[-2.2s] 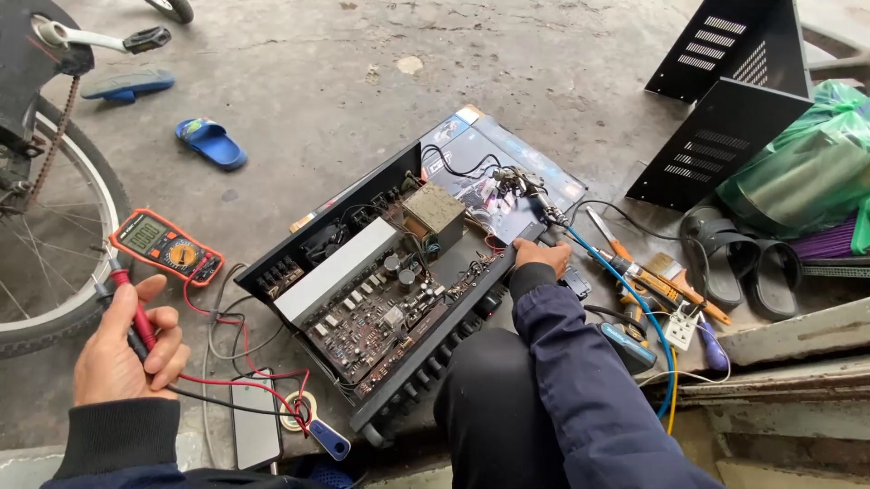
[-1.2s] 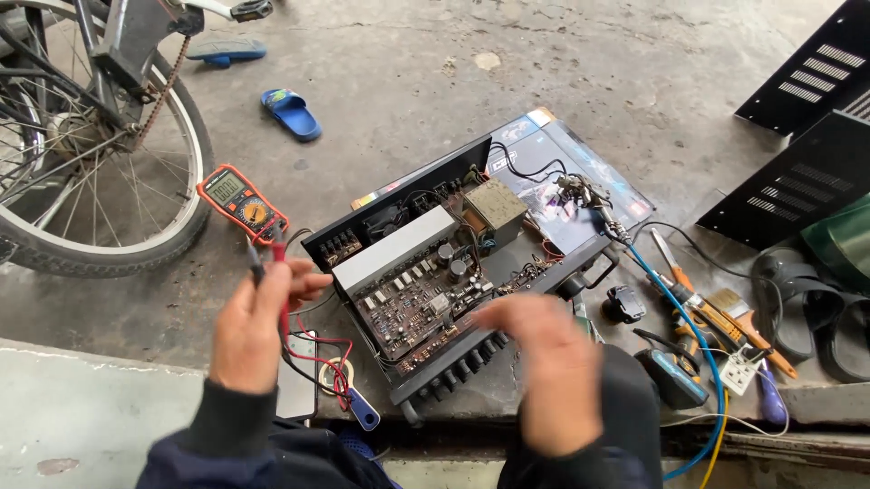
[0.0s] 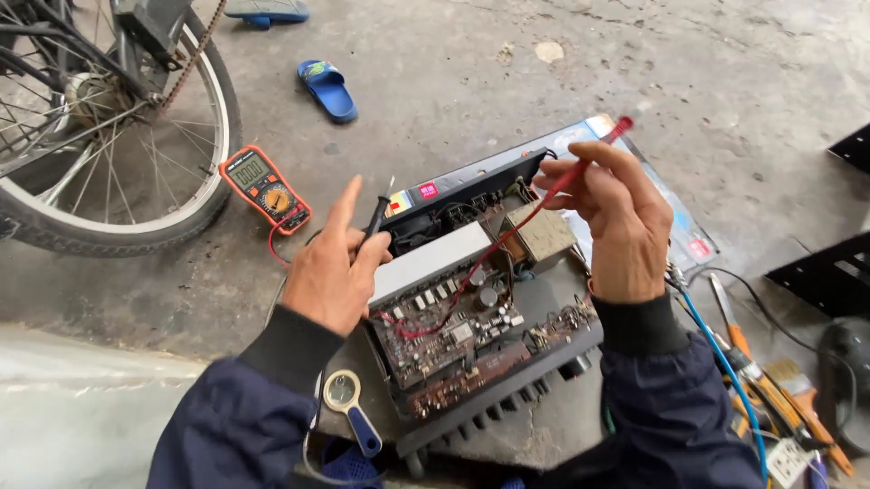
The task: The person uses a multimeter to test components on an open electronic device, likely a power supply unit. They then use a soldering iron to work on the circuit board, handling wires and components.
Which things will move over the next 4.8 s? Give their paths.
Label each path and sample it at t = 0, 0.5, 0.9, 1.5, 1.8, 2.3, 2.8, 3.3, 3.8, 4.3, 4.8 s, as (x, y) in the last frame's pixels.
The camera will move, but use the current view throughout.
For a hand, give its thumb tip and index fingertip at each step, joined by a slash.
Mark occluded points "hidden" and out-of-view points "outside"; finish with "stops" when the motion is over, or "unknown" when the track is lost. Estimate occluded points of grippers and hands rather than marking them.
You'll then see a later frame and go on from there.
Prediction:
red multimeter probe: (587, 159) (549, 172) (515, 184) (532, 182) (548, 179) (536, 180) (519, 181) stops
black multimeter probe: (375, 221) (403, 233) (382, 221) (448, 224) (451, 222) (455, 223) (446, 230) stops
left hand: (378, 237)/(359, 186) (384, 219)/(411, 219) (390, 217)/(393, 203) (444, 232)/(448, 226) (445, 232)/(450, 220) (448, 229)/(451, 221) (438, 242)/(441, 233) (440, 241)/(445, 230) (439, 247)/(441, 231) (443, 247)/(448, 230) (444, 243)/(449, 228)
right hand: (595, 173)/(573, 149) (536, 175)/(538, 161) (515, 190)/(519, 179) (535, 201)/(534, 188) (545, 197)/(542, 180) (545, 198)/(541, 187) (535, 197)/(532, 189) stops

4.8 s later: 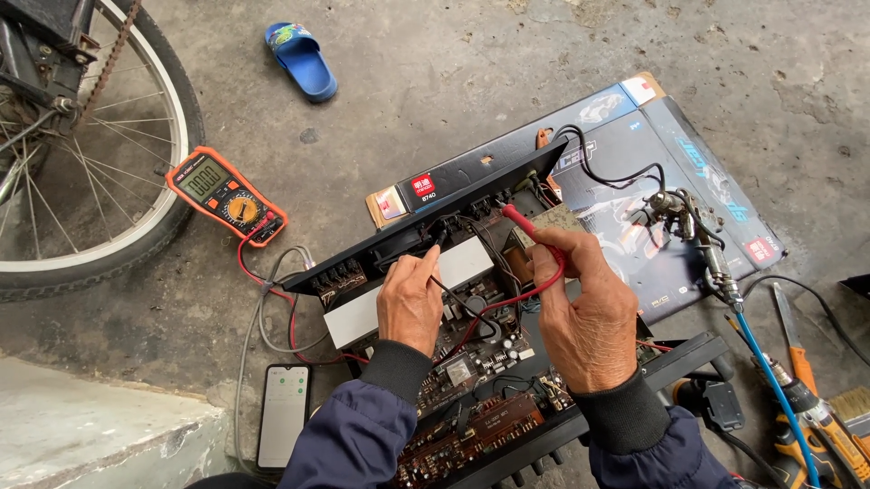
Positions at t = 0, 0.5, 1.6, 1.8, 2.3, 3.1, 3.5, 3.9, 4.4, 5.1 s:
red multimeter probe: (522, 223) (524, 222) (522, 221) (521, 223) (509, 225) (513, 348) (533, 356) (501, 345) outside (672, 428)
black multimeter probe: (436, 244) (437, 244) (435, 244) (434, 244) (428, 246) (432, 254) (427, 246) (418, 254) (497, 382) (585, 439)
left hand: (432, 269)/(438, 250) (433, 269)/(438, 250) (430, 267)/(436, 249) (428, 267)/(434, 249) (426, 268)/(433, 250) (420, 267)/(434, 247) (416, 261)/(427, 245) (411, 260)/(419, 246) (475, 419)/(491, 398) (541, 470)/(566, 462)
right hand: (543, 248)/(541, 237) (544, 249)/(542, 238) (542, 248)/(540, 237) (538, 247)/(535, 236) (521, 248)/(519, 232) (498, 400)/(501, 385) (533, 420)/(531, 362) (501, 396)/(499, 359) (666, 479)/(668, 476) (674, 405)/(654, 403)

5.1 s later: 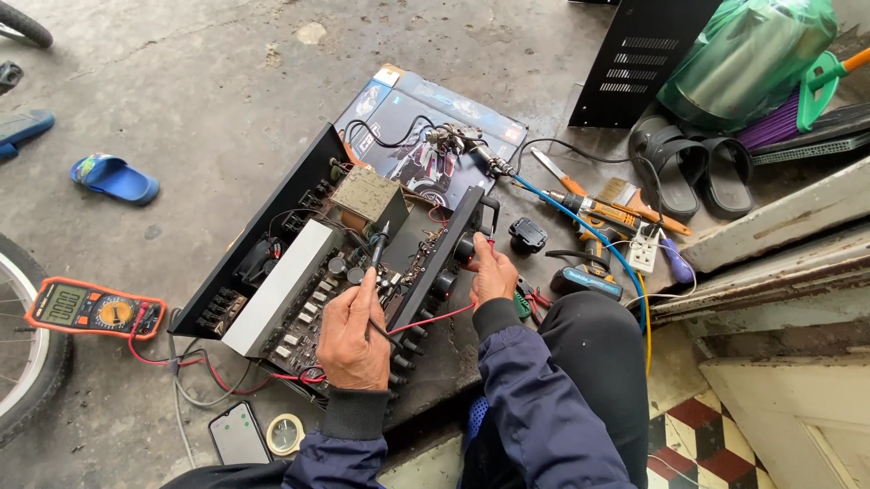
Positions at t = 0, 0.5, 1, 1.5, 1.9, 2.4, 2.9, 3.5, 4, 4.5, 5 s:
red multimeter probe: (491, 254) (481, 265) (268, 159) (318, 141) (309, 155) (312, 160) (289, 183) (283, 210) (287, 213) stops
black multimeter probe: (377, 255) (312, 264) (269, 249) (277, 241) stops
left hand: (369, 292)/(371, 273) (311, 294)/(304, 273) (269, 263)/(262, 249) (282, 253)/(281, 243) (283, 248)/(281, 239) (279, 251)/(278, 241) (281, 254)/(281, 244) stops
right hand: (475, 236)/(480, 250) (467, 278)/(460, 265) (293, 181)/(251, 155) (311, 157)/(299, 132) (305, 170)/(297, 153) (305, 166)/(298, 152) (290, 192)/(284, 183) (288, 204)/(285, 203) (294, 207)/(290, 207) stops

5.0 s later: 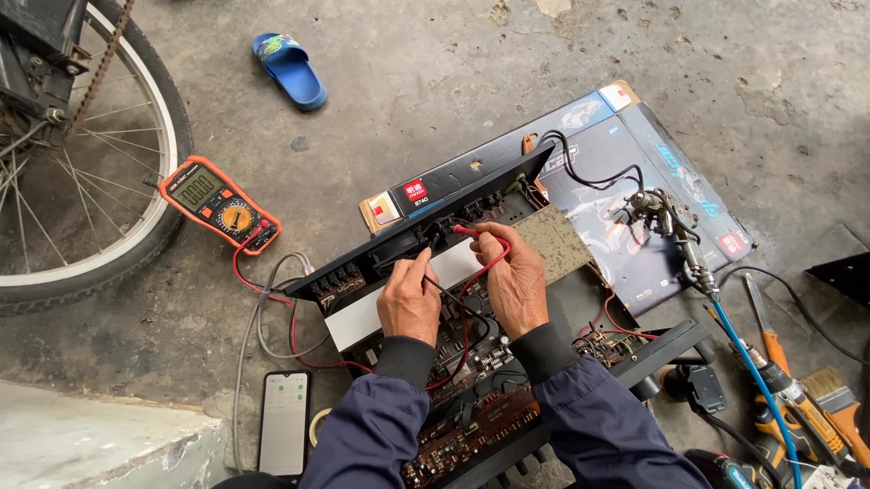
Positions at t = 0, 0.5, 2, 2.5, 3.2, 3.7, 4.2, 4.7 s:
red multimeter probe: (473, 234) (473, 233) (460, 234) stops
left hand: (425, 267)/(430, 255) (425, 265)/(429, 253) (423, 264)/(428, 253) (424, 264)/(427, 253) (423, 263)/(426, 252) (425, 273)/(428, 251) (414, 285)/(425, 251) (415, 285)/(425, 251)
right hand: (486, 234)/(477, 228) (485, 235)/(476, 228) (471, 236)/(464, 230) (469, 232)/(462, 227) (463, 229)/(455, 226) (466, 229)/(462, 224) (464, 232)/(458, 230) (464, 231)/(459, 230)

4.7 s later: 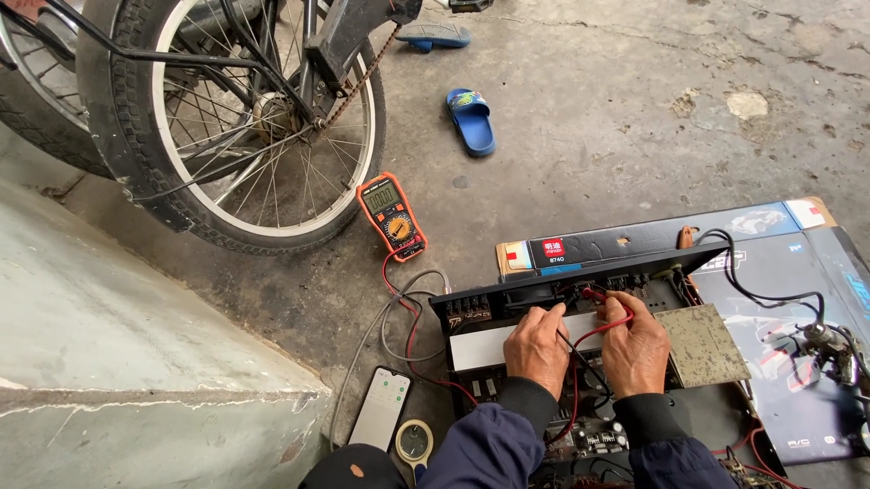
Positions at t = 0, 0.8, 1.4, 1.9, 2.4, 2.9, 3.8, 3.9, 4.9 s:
left hand: (543, 336)/(564, 308) (555, 321)/(562, 311) (559, 320)/(567, 312) stops

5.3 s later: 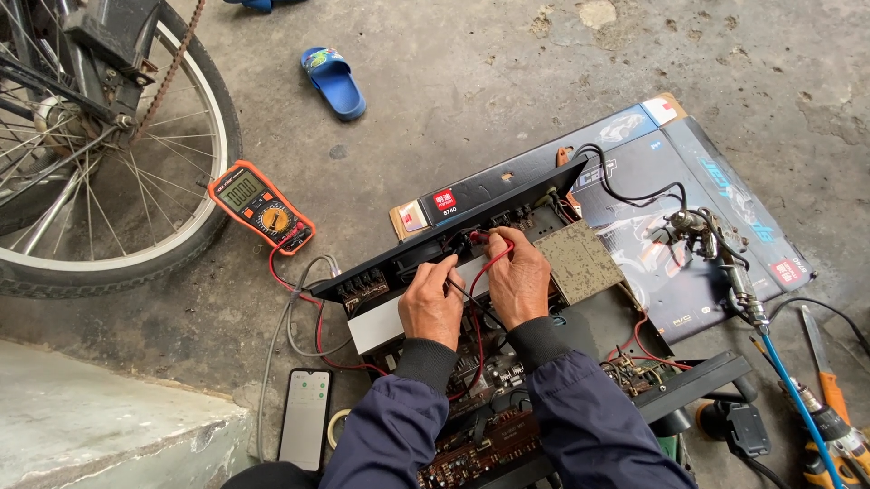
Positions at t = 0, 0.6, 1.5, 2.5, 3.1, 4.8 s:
red multimeter probe: (488, 239) (489, 238) (485, 239) (483, 239) (504, 269) (471, 335)
black multimeter probe: (455, 255) (456, 253) (457, 256) (451, 257) (435, 283) (528, 330)
left hand: (449, 270)/(454, 261) (452, 268)/(456, 257) (452, 270)/(457, 258) (444, 269)/(450, 260) (426, 323)/(426, 304) (283, 214)/(275, 227)
right hand: (495, 235)/(488, 233) (500, 235)/(489, 234) (493, 240)/(486, 234) (490, 237)/(482, 235) (517, 277)/(502, 261) (519, 342)/(491, 342)

